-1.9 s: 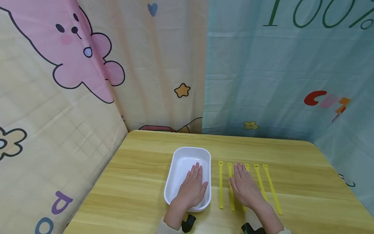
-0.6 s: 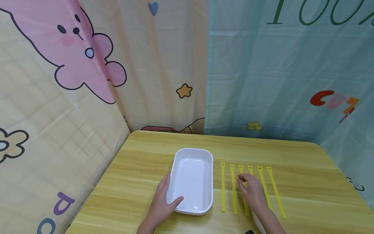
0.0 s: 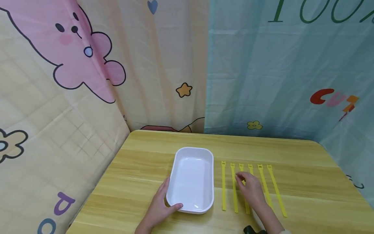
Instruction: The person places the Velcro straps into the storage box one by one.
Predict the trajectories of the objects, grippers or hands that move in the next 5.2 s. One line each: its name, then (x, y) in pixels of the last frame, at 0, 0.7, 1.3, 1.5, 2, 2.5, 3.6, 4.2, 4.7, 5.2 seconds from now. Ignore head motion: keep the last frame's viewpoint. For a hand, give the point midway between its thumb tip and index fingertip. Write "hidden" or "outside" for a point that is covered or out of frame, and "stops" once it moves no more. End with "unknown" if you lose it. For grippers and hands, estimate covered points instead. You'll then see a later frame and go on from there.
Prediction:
yellow Velcro strap: (224, 186) (224, 186) (224, 186) (224, 186) (224, 186) (224, 185) (221, 180) (223, 175) (226, 163) (217, 157)
right hand: (235, 178) (230, 167) (224, 162) (223, 164) (223, 164) (222, 164) (224, 161) (225, 153) (227, 144) (222, 140)

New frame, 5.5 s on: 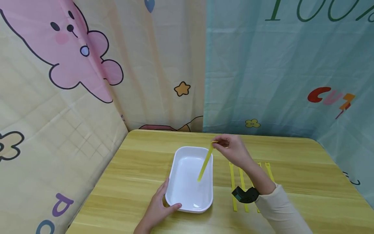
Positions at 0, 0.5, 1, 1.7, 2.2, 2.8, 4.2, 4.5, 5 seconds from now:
yellow Velcro strap: (206, 162) (189, 175) (184, 178) (182, 177) (181, 178) (181, 179) stops
right hand: (211, 146) (194, 157) (190, 158) (188, 158) (187, 158) (187, 160) (184, 160) (184, 159) (186, 152)

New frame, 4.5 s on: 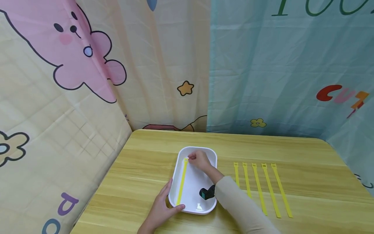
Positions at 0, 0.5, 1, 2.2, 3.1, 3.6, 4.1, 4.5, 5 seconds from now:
yellow Velcro strap: (238, 183) (238, 183) (238, 183) (238, 183) (238, 183) (238, 183) (238, 183) (234, 187) (230, 188)
right hand: (187, 160) (189, 152) (200, 148) (236, 158) (238, 163) (240, 164) (235, 164) stops

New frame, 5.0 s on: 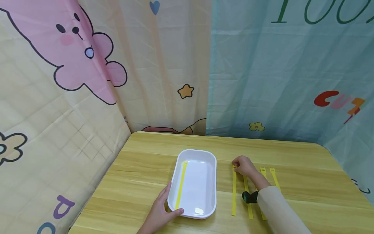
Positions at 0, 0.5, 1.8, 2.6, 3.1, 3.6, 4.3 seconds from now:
yellow Velcro strap: (234, 190) (233, 188) (229, 193) hidden (238, 165) (234, 157) (208, 179)
right hand: (232, 169) (232, 169) (231, 162) (234, 154) (241, 142) (233, 145) (210, 163)

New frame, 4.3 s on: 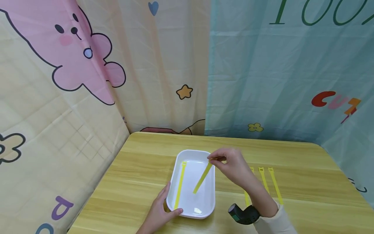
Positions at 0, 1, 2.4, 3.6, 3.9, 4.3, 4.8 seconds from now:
yellow Velcro strap: (203, 177) (189, 190) (187, 188) (186, 186) stops
right hand: (208, 163) (192, 175) (189, 171) (189, 167) (189, 167) (189, 165) (189, 164)

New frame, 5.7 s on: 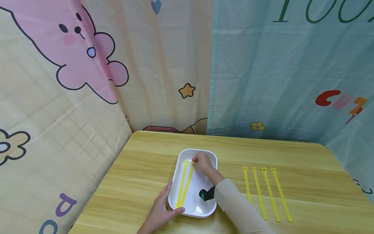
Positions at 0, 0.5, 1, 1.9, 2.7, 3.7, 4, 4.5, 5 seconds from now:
right hand: (192, 164) (192, 162) (192, 162) (190, 160) (211, 153) (243, 164) (244, 167) stops

